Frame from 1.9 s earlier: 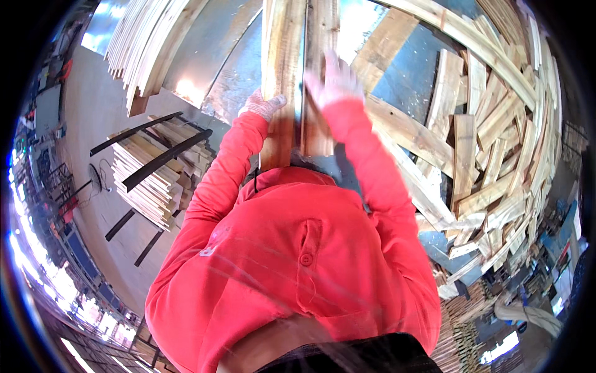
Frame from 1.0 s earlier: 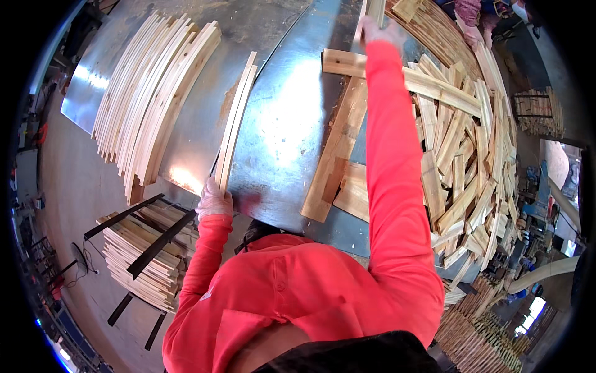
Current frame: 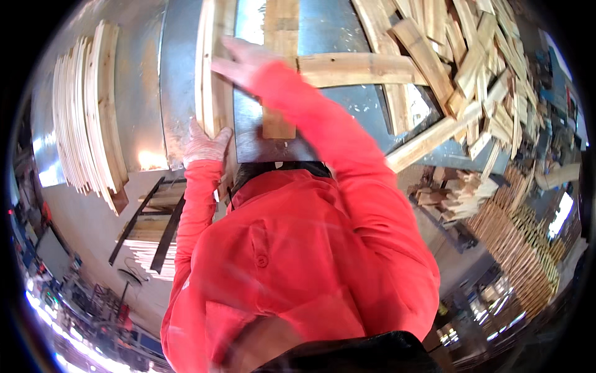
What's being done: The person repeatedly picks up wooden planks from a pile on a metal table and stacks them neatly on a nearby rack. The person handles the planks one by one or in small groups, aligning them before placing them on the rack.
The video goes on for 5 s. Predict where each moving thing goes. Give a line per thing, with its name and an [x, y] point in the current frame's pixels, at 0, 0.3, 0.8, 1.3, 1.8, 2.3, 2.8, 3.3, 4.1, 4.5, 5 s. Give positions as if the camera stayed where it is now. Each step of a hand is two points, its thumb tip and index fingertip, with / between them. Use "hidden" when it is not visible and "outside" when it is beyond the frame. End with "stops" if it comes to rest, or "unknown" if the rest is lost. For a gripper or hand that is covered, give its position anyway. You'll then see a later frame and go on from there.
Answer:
bundle of pale wooden planks: [209, 65] [218, 62] [210, 65] [191, 107] [194, 85] stops
knotty wooden plank: [361, 70] [341, 63] [219, 61] hidden hidden hidden hidden hidden hidden hidden hidden
wide tan wooden plank: [281, 51] [281, 51] [281, 51] [339, 70] [390, 117] [195, 45] [168, 303] [163, 245] hidden hidden hidden
long wooden plank: hidden hidden hidden hidden hidden hidden hidden hidden [344, 94] [327, 68] [317, 81]
light wooden plank: hidden hidden hidden hidden hidden hidden hidden hidden [369, 50] [356, 37] [299, 50]
left hand: [231, 129]/[193, 119] [232, 127]/[198, 120] [221, 137]/[183, 121] [187, 147]/[181, 127] [210, 128]/[169, 116] [239, 152]/[234, 135] [189, 290]/[193, 291] [185, 236]/[183, 236] [355, 117]/[353, 107] [348, 83]/[333, 90] [310, 74]/[300, 79]
right hand: [226, 65]/[249, 31] [362, 77]/[357, 34] [215, 33]/[237, 31] [357, 93]/[350, 63] [381, 152]/[375, 133] [242, 52]/[238, 35] [298, 10]/[310, 2] [310, 75]/[314, 69] [390, 80]/[407, 62] [370, 85]/[375, 60] [327, 0]/outside

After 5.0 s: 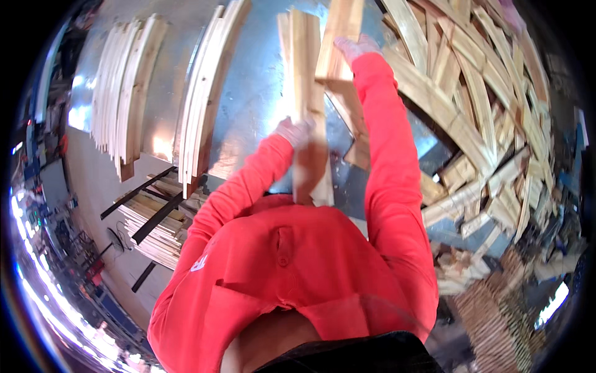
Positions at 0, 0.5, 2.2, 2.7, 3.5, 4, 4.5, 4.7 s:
bundle of pale wooden planks: [205, 91] [205, 91] [205, 91] [231, 94] [160, 26] [181, 95] [154, 99] [137, 99]
long wooden plank: [317, 126] [296, 140] [268, 71] [242, 94] hidden hidden hidden hidden
light wooden plank: [305, 93] [313, 62] [276, 72] [248, 93] hidden hidden hidden hidden
wide pale wooden plank: [340, 39] [299, 93] [286, 70] [255, 93] hidden hidden hidden hidden
narrow pale wooden plank: [456, 200] [437, 212] [340, 96] [242, 89] hidden hidden hidden hidden
left hand: [310, 119]/[303, 120] [313, 104]/[303, 101] [261, 142]/[233, 112] [203, 64]/[196, 58] [108, 23]/[134, 2] [158, 98]/[166, 95] [131, 95]/[142, 95] [120, 100]/[128, 106]
right hand: [335, 49]/[357, 45] [417, 206]/[440, 222] [339, 113]/[366, 87] [262, 53]/[284, 44] outside [183, 100]/[213, 72] [155, 98]/[172, 79] [137, 98]/[154, 79]

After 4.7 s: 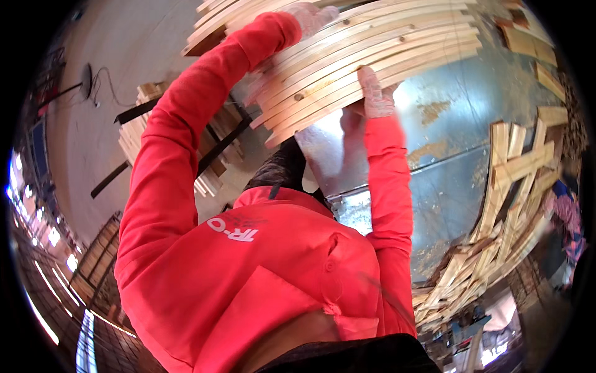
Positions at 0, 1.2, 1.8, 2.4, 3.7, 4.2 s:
bundle of pale wooden planks: [359, 63] [341, 16] stops
reddish wooden plank: hidden [331, 71] [139, 202] [158, 167] hidden hidden
long pale wooden plank: hidden hidden hidden hidden [541, 151] [514, 151]
tan wooden plank: hidden hidden hidden hidden [534, 172] [505, 197]
left hand: [332, 16]/[315, 22] [188, 135]/[203, 99] [168, 214]/[156, 211] [201, 192]/[196, 185] [496, 148]/[509, 133] [489, 132]/[505, 114]
right hand: [367, 73]/[388, 67] [525, 47]/[515, 36] [361, 104]/[359, 94] [431, 198]/[455, 199] [533, 183]/[543, 187] [482, 210]/[492, 219]

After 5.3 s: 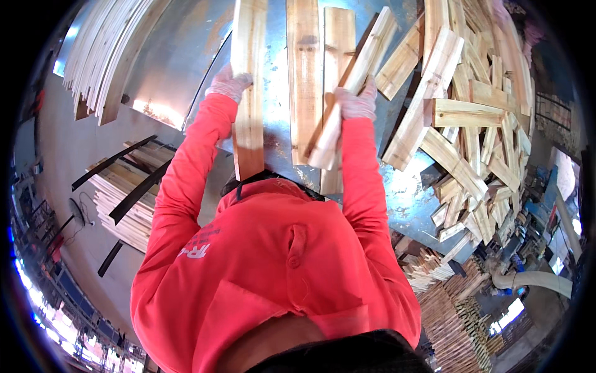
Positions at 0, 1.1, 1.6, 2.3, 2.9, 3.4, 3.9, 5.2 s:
long pale wooden plank: [248, 84] [214, 94] [279, 87] [114, 216] [125, 196] hidden hidden hidden
brownish knotty wooden plank: [304, 79] [321, 66] [300, 86] hidden hidden hidden hidden hidden
streaked wooden plank: [356, 84] [333, 62] [305, 85] hidden hidden hidden hidden hidden
yellowish wooden plank: [338, 65] [338, 65] [338, 65] [365, 83] [361, 85] [321, 105] [321, 85] [322, 72]
pale grained wooden plank: [425, 98] [425, 98] [425, 98] [425, 98] [425, 98] [425, 98] [425, 98] [412, 62]
left hand: [248, 76]/[243, 66] [228, 119]/[221, 108] [287, 94]/[269, 86] [121, 207]/[116, 200] [140, 193]/[141, 194] [171, 199]/[179, 190] [319, 130]/[311, 125] [326, 104]/[332, 111]
right hand: [339, 87]/[362, 77] [312, 132]/[337, 99] [296, 144]/[309, 108] [337, 144]/[370, 124] [318, 135]/[359, 124] [303, 151]/[288, 128] [328, 139]/[345, 121] [435, 80]/[402, 66]

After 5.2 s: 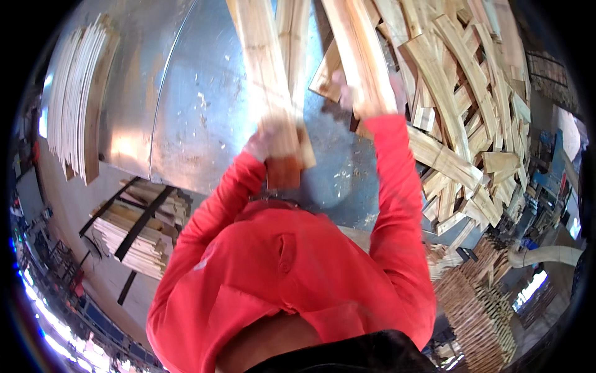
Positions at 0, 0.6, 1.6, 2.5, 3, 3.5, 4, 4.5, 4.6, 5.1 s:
yellowish wooden plank: [275, 84] [223, 60] [237, 120] [110, 85] hidden hidden hidden hidden hidden hidden
tan wooden plank: [328, 73] [353, 30] [241, 100] [122, 78] hidden hidden hidden hidden hidden hidden
pale grained wooden plank: [360, 54] [253, 85] [240, 109] [116, 82] hidden hidden hidden hidden hidden hidden
brown-streaked wooden plank: [445, 159] [445, 159] [445, 159] [445, 159] [428, 157] [358, 129] [355, 128] [343, 149] [346, 155] [289, 93]
light wooden plank: hidden hidden hidden hidden [451, 114] [459, 83] [385, 130] [359, 153] [364, 161] [321, 113]
yellowish wooden plank: hidden hidden hidden hidden hidden hidden [467, 170] [454, 174] [429, 171] [342, 149]
long yellowish wooden plank: hidden hidden hidden hidden hidden hidden [459, 160] [459, 160] [459, 160] [458, 145]
left hand: [272, 123]/[286, 126] [245, 133]/[244, 124] [211, 145]/[242, 127] [111, 149]/[89, 141] [195, 118]/[184, 97] [361, 144]/[357, 138] [354, 135]/[355, 129] [342, 145]/[338, 141] [339, 149]/[337, 142] [313, 129]/[284, 125]
right hand: [388, 70]/[347, 62] [310, 69]/[348, 56] [262, 138]/[251, 117] [117, 158]/[118, 138] [408, 140]/[413, 122] [446, 126]/[472, 106] [383, 171]/[401, 145] [429, 169]/[454, 163] [390, 173]/[415, 155] [438, 178]/[460, 172]

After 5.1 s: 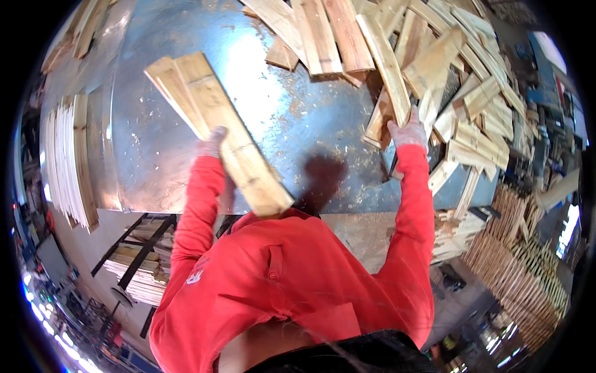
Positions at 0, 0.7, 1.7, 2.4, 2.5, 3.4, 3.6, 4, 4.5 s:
brown-streaked wooden plank: [191, 107] [138, 130] [138, 130] [138, 130] [138, 130] [160, 130] [166, 124] [115, 195] [136, 167]
light wooden plank: [200, 110] [108, 109] [108, 109] hidden hidden hidden hidden hidden hidden
yellowish wooden plank: [233, 132] [109, 107] [109, 107] hidden hidden hidden hidden hidden hidden
long yellowish wooden plank: [387, 73] [268, 74] [208, 104] [141, 165] [116, 201] [130, 313] [133, 291] hidden hidden
pair of wide wooden planks: [317, 35] [317, 35] [312, 9] [262, 83] [221, 96] [159, 112] [166, 103] [121, 183] [140, 158]
left hand: [223, 128]/[208, 136] [229, 117]/[202, 73] [221, 139]/[218, 128] [156, 183]/[151, 167] [131, 206]/[126, 192] [143, 306]/[142, 308] [152, 286]/[152, 289] [125, 301]/[122, 298] [147, 193]/[122, 175]
right hand: [387, 123]/[415, 106] [305, 51]/[294, 48] [285, 50]/[324, 35] [275, 156]/[259, 133] [246, 162]/[228, 142] [165, 156]/[176, 117] [170, 144]/[185, 114] [128, 211]/[132, 199] [156, 178]/[157, 181]

